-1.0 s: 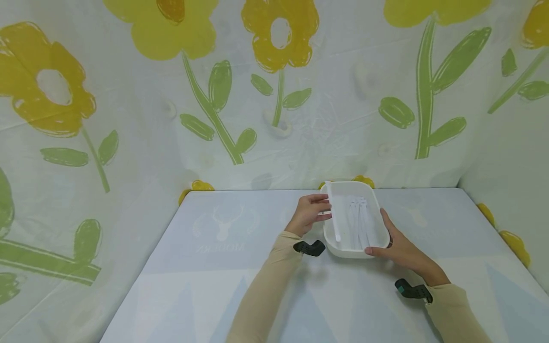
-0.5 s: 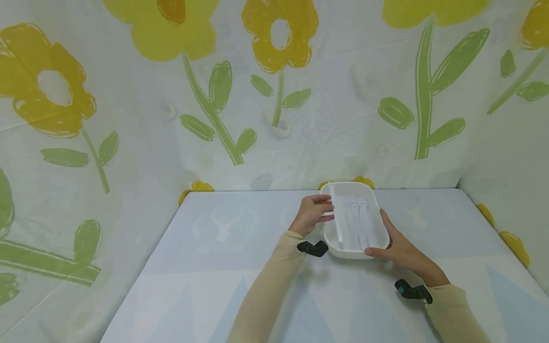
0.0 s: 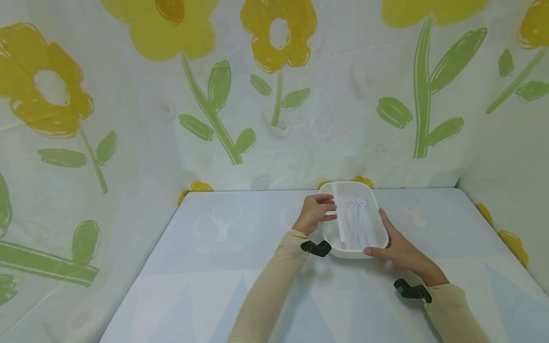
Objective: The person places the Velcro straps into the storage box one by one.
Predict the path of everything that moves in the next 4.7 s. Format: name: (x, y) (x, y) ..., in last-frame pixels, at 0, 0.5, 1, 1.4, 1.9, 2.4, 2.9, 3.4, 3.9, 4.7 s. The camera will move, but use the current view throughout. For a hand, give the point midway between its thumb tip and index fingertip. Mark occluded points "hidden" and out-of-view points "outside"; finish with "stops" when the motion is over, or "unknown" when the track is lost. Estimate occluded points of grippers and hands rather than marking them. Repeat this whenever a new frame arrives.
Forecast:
left hand: (335, 202) (336, 203) (335, 203) (335, 202) (335, 202) (328, 199) (322, 198) (313, 198) (299, 199) (278, 193)

